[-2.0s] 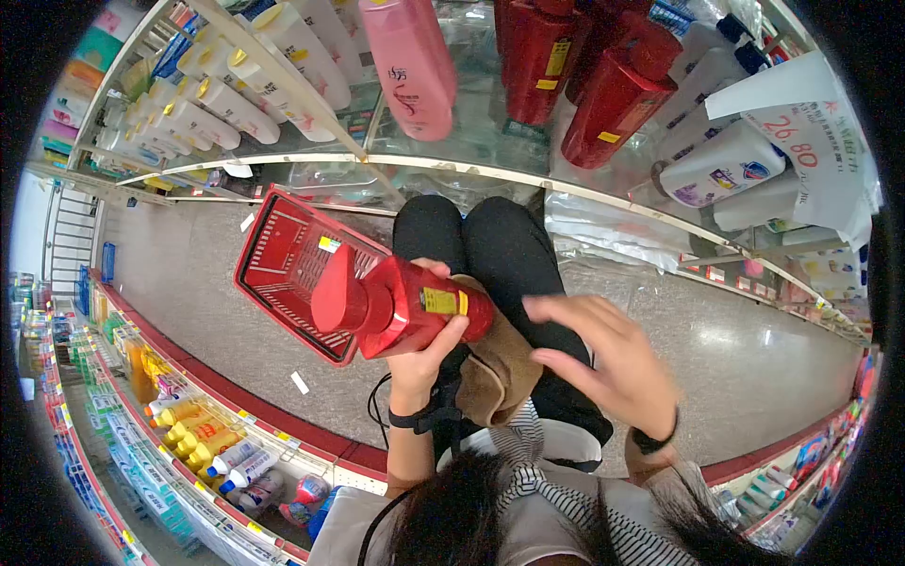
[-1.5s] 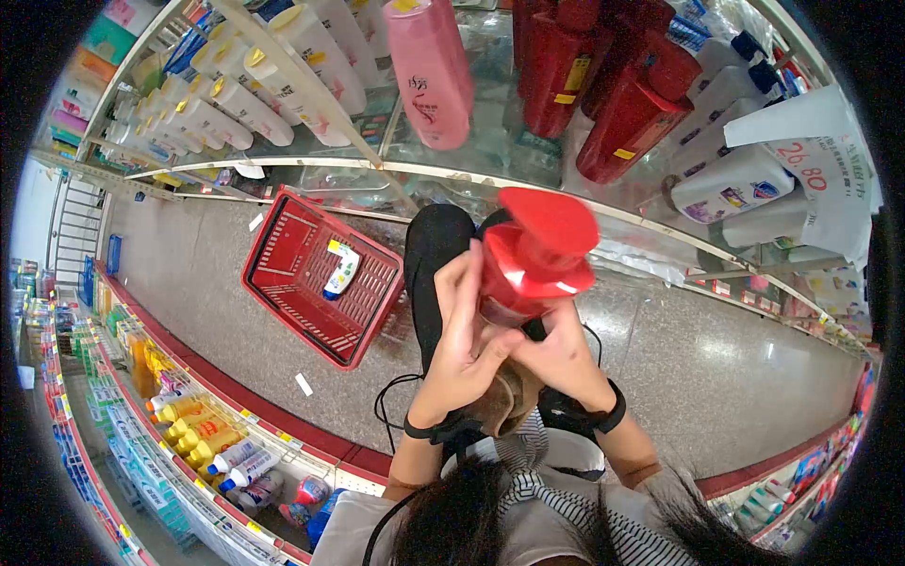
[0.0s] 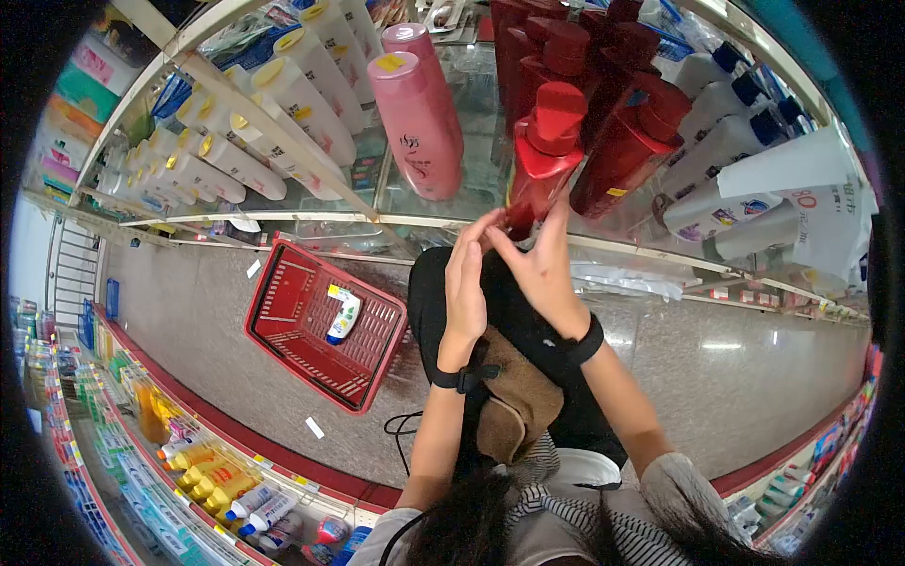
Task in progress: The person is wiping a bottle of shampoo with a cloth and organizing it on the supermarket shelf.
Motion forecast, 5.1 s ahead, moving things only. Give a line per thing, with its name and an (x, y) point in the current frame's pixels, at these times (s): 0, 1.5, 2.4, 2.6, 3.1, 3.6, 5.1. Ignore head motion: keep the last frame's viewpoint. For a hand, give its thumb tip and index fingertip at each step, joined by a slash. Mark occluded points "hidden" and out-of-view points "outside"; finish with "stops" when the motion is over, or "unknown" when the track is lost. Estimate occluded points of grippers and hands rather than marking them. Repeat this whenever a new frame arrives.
red pump shampoo bottle: (542, 170) (540, 139) (539, 139) (540, 141) (543, 142) (544, 142) (543, 150)
red pump shampoo bottle: (625, 157) (625, 157) (625, 157) (625, 157) (625, 157) (625, 157) (672, 241)
left hand: (470, 240)/(493, 210) (511, 209)/(501, 173) (512, 210)/(501, 175) unknown
right hand: (500, 230)/(560, 177) (540, 201)/(561, 170) (534, 204)/(565, 170) (538, 205)/(564, 172) (546, 205)/(563, 174) (547, 204)/(563, 175) (628, 291)/(634, 244)

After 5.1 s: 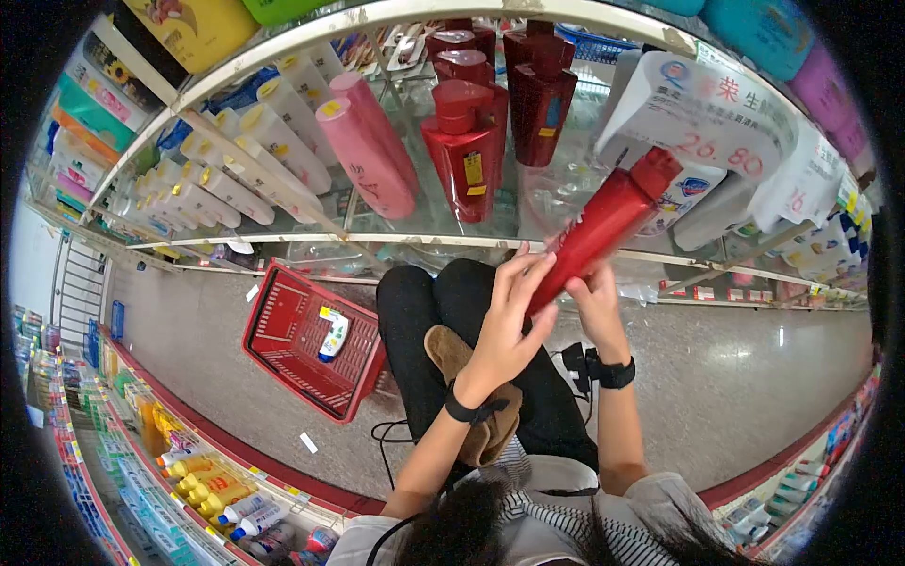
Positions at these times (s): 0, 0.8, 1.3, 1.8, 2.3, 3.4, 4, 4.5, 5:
red pump shampoo bottle: (601, 229) (436, 328) (422, 335) (419, 338) (441, 339) (404, 324) (407, 335) (436, 339) (432, 326)
brown cloth: (474, 400) (498, 397) (515, 394) (529, 267) (434, 330) (436, 365) (540, 384) (439, 345) (485, 430)
left hand: (555, 307)/(551, 255) (452, 384)/(444, 322) (387, 364)/(419, 328) (406, 384)/(440, 329) (438, 380)/(443, 335) (387, 371)/(402, 328) (375, 365)/(426, 326) (411, 374)/(422, 337) (409, 369)/(424, 319)
right hand: (557, 280)/(568, 239) (502, 374)/(507, 337) (492, 410)/(496, 382) (542, 342)/(591, 263) (464, 364)/(438, 338) (468, 396)/(450, 384) (582, 366)/(568, 345) (476, 380)/(441, 371) (516, 448)/(489, 453)

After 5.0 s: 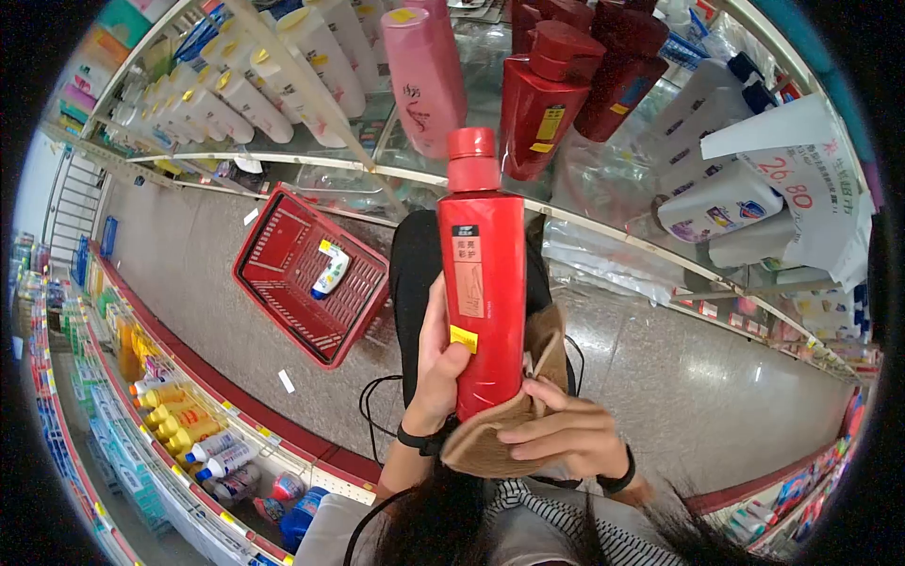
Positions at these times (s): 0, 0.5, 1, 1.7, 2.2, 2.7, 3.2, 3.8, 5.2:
red pump shampoo bottle: (484, 290) (517, 329) (430, 288) (469, 315) (494, 321) (453, 297) (487, 324) (441, 301) (485, 323)
brown cloth: (516, 417) (555, 267) (484, 343) (605, 315) (513, 323) (517, 363) (519, 269) (531, 373) (584, 327)
left hand: (447, 337)/(461, 277) (481, 353)/(511, 306) (388, 312)/(455, 290) (417, 362)/(485, 306) (446, 373)/(483, 322) (421, 354)/(460, 306) (444, 343)/(485, 314) (393, 330)/(460, 304) (472, 351)/(487, 305)
right hand: (540, 438)/(517, 443) (574, 333)/(578, 263) (484, 410)/(459, 395) (655, 323)/(638, 291) (520, 379)/(506, 355) (523, 419)/(506, 416) (527, 338)/(521, 284) (571, 404)/(538, 407) (610, 337)/(582, 323)

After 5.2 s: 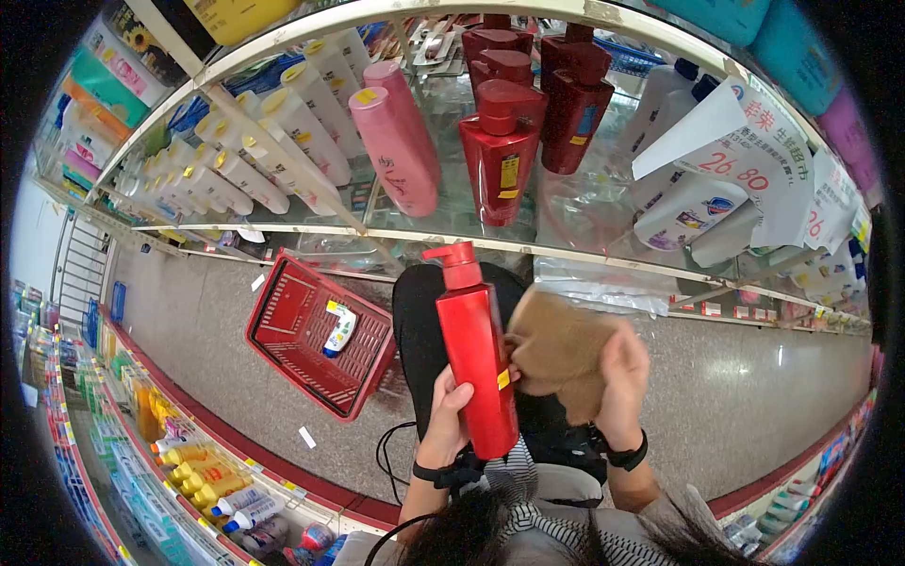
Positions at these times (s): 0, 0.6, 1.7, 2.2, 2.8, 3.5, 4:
red pump shampoo bottle: (477, 361) (461, 339) (392, 349) (477, 345) (611, 245) (588, 164) (582, 171)
brown cloth: (563, 351) (503, 365) (511, 386) (518, 417) stops
left hand: (465, 386)/(479, 345) (435, 360)/(481, 337) (336, 364)/(377, 314) (449, 407)/(448, 358) (577, 278)/(567, 223) (576, 243)/(554, 198) (558, 248)/(539, 213)
right hand: (585, 356)/(561, 348) (511, 403)/(494, 391) (517, 437)/(492, 434) (538, 402)/(527, 359) (592, 275)/(613, 242) (572, 201)/(609, 174) (562, 208)/(601, 184)

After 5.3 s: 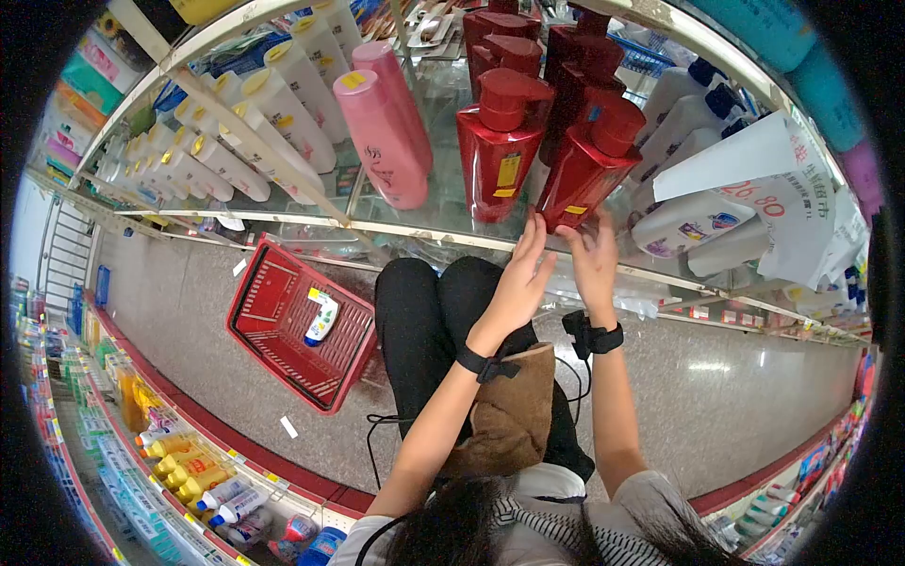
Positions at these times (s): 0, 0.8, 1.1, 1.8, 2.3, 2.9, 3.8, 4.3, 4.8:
red pump shampoo bottle: (585, 170) (576, 191) (576, 191) (576, 191) (576, 191) (576, 191) (597, 161) stops
left hand: (554, 253)/(539, 211) (484, 103)/(455, 50) (457, 59)/(464, 44) (462, 68)/(489, 64) (448, 69)/(479, 69) (462, 81)/(469, 66) (612, 198)/(571, 129) (603, 203)/(548, 134) (604, 205)/(544, 133)
right hand: (566, 228)/(585, 202) (560, 104)/(535, 44) (514, 56)/(520, 24) (489, 56)/(512, 28) (472, 49)/(491, 21) (530, 58)/(523, 50) (643, 164)/(634, 144) (619, 136)/(613, 119) (613, 160)/(606, 145)

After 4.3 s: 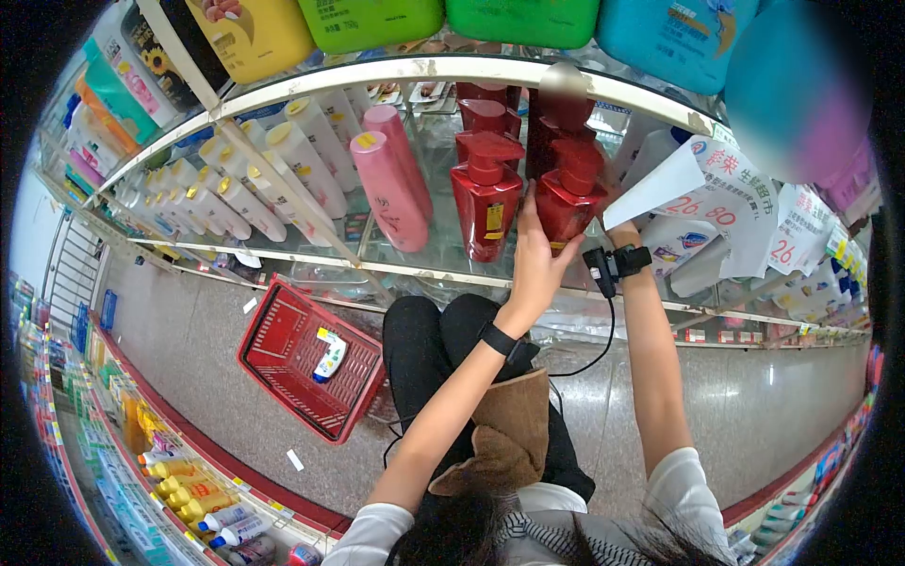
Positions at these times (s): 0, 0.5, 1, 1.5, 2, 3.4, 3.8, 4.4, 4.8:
left hand: (579, 238)/(528, 182) (580, 240)/(526, 181) (583, 238)/(526, 176) (584, 233)/(531, 171) (586, 235)/(535, 173) (584, 232)/(533, 177) (586, 236)/(533, 174) (527, 324)/(514, 276) (463, 367)/(469, 348)
right hand: (595, 178)/(590, 162) (591, 200)/(585, 186) (603, 185)/(588, 171) (607, 127)/(600, 113) (607, 133)/(600, 122) (610, 165)/(599, 153) (579, 187)/(585, 169) (628, 287)/(609, 272) (675, 372)/(655, 364)

